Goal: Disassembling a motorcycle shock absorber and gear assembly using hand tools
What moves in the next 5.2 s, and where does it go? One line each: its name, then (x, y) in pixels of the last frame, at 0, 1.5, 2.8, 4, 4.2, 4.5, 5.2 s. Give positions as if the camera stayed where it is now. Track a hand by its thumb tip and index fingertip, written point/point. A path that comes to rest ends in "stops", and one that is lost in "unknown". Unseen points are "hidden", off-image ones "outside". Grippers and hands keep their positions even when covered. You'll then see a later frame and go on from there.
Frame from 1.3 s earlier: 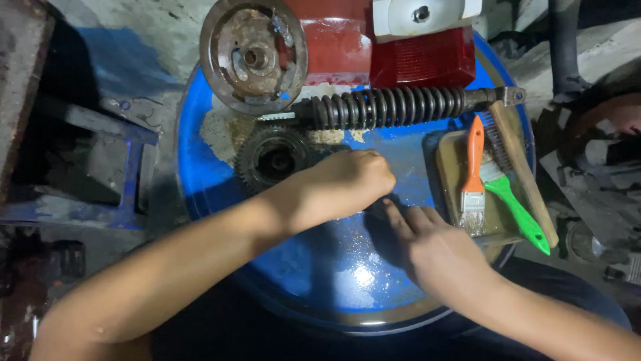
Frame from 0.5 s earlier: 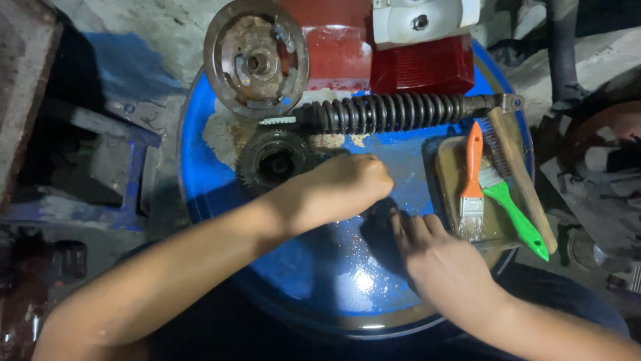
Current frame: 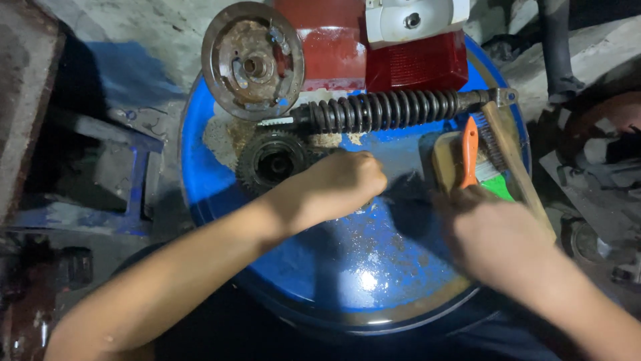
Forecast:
small black cleaning brush: (421, 199) (390, 161) (381, 218) (451, 221) (392, 213) (376, 216) (382, 213)
right hand: (451, 235)/(436, 195) (414, 172)/(385, 175) (432, 261)/(396, 225) (487, 271)/(482, 246) (424, 265)/(399, 215) (409, 251)/(386, 213) (416, 257)/(392, 211)

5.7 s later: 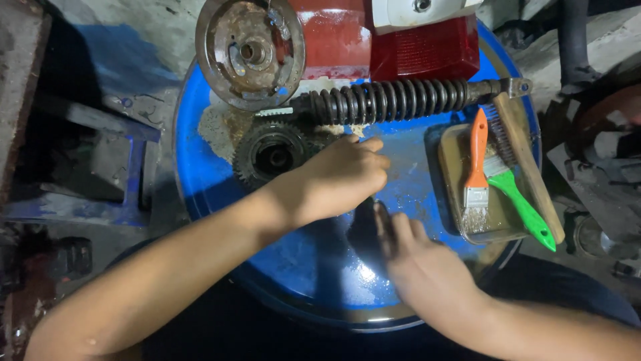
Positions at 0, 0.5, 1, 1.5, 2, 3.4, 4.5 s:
small black cleaning brush: (376, 204) (371, 203) (388, 209) (396, 178) (410, 168) (420, 166) (421, 186)
left hand: (357, 183)/(358, 191) (367, 194)/(361, 195) (356, 184)/(358, 195) (360, 190)/(357, 200) (361, 188)/(360, 195) (355, 161)/(353, 152) (346, 177)/(355, 181)
right hand: (408, 251)/(381, 205) (394, 245)/(376, 204) (423, 258)/(400, 214) (454, 219)/(409, 179) (459, 214)/(424, 169) (508, 210)/(454, 162) (482, 217)/(466, 206)

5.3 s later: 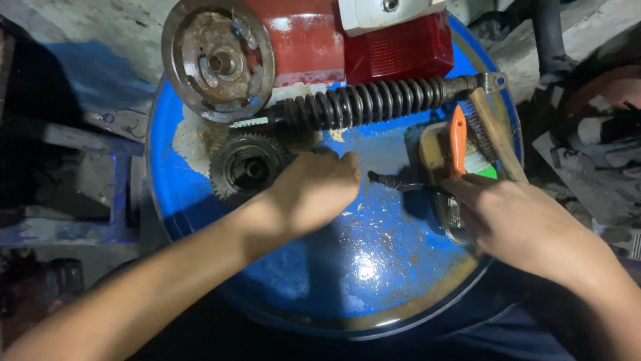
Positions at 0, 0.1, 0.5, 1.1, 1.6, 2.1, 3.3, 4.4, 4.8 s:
small black cleaning brush: (406, 185) (406, 185) (408, 178) (392, 178) (381, 183) (383, 193) (382, 189) (384, 180) (382, 182)
left hand: (330, 178)/(334, 188) (328, 179)/(337, 187) (325, 182)/(339, 188) (324, 176)/(339, 168) (329, 174)/(328, 189) (333, 175)/(332, 190) (332, 177)/(330, 193) (347, 185)/(340, 184) (337, 182)/(330, 194)
right hand: (475, 217)/(451, 199) (472, 213)/(443, 189) (473, 219)/(439, 181) (447, 222)/(416, 176) (403, 218)/(390, 191) (410, 234)/(404, 211) (402, 228)/(397, 195) (404, 220)/(398, 186) (404, 221)/(395, 190)

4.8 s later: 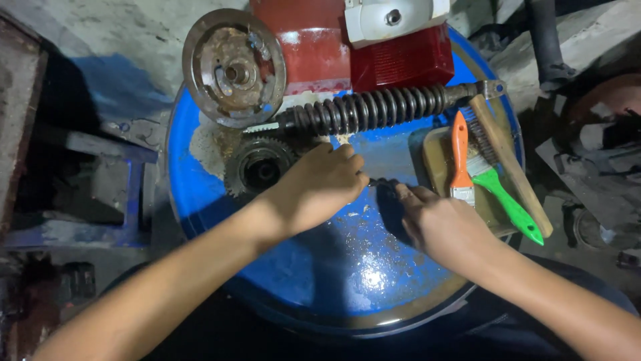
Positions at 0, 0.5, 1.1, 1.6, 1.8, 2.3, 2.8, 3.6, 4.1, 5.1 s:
left hand: (343, 184)/(336, 195) (344, 183)/(344, 193) (353, 182)/(357, 179) (364, 179)/(365, 180) (355, 172)/(356, 165) (367, 183)/(362, 168) (360, 188)/(363, 177) (361, 181)/(364, 180) (363, 186)/(363, 180) (347, 190)/(355, 188)
right hand: (407, 221)/(399, 191) (410, 221)/(400, 188) (412, 221)/(403, 190) (408, 218)/(404, 191) (409, 214)/(402, 188) (408, 219)/(403, 191) (409, 221)/(401, 193) (421, 222)/(405, 184) (415, 230)/(402, 189) (410, 230)/(403, 187)

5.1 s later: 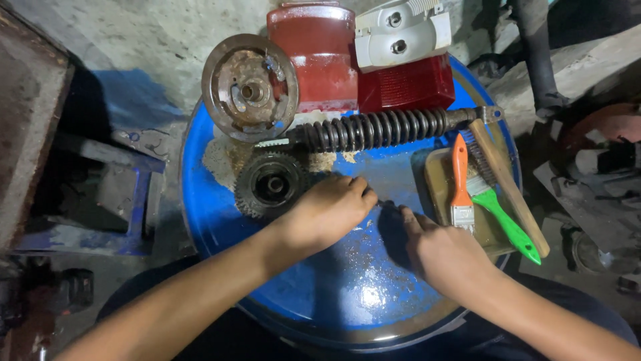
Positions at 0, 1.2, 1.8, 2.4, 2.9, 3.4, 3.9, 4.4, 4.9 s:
small black cleaning brush: (394, 208) (392, 207) (394, 210) (392, 200) (387, 196) (394, 200) (397, 201) (387, 210) (387, 209)
left hand: (352, 205)/(360, 203) (342, 197)/(356, 203) (344, 200)/(353, 204) (353, 205)/(356, 200) (346, 199)/(345, 181) (350, 198)/(357, 188) (352, 205)/(361, 190) (354, 206)/(358, 196) (362, 210)/(360, 197)
right hand: (412, 247)/(406, 205) (415, 246)/(407, 207) (415, 253)/(407, 209) (414, 242)/(404, 205) (416, 237)/(398, 192) (428, 232)/(406, 192) (433, 232)/(410, 203) (422, 250)/(402, 211) (418, 253)/(401, 213)

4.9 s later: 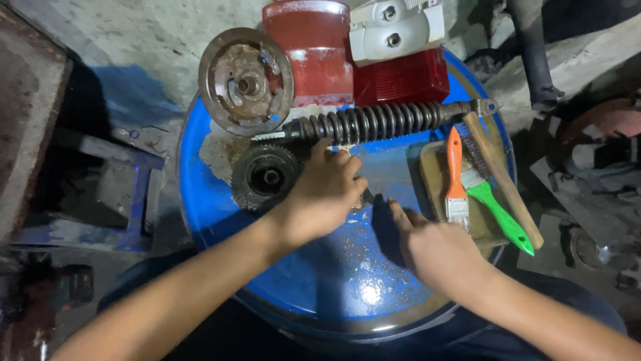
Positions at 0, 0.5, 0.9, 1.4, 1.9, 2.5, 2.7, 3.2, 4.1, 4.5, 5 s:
small black cleaning brush: (382, 202) (384, 203) (385, 201) (383, 202) (378, 201) (377, 206) (384, 188) (389, 187) (387, 187) (392, 193) (385, 195)
left hand: (357, 203)/(354, 189) (360, 196)/(356, 193) (361, 194)/(358, 192) (369, 203)/(358, 185) (361, 191)/(350, 177) (359, 179)/(350, 177) (364, 187)/(350, 179) (344, 182)/(347, 184) (356, 186)/(357, 189) (349, 187)/(355, 190) (354, 181)/(358, 184)
right hand: (413, 244)/(396, 205) (414, 240)/(396, 201) (415, 235)/(397, 199) (416, 244)/(400, 217) (408, 241)/(401, 232) (412, 244)/(389, 207) (415, 224)/(398, 185) (426, 206)/(411, 186) (409, 189)/(406, 186) (421, 196)/(410, 184) (413, 199)/(405, 198)

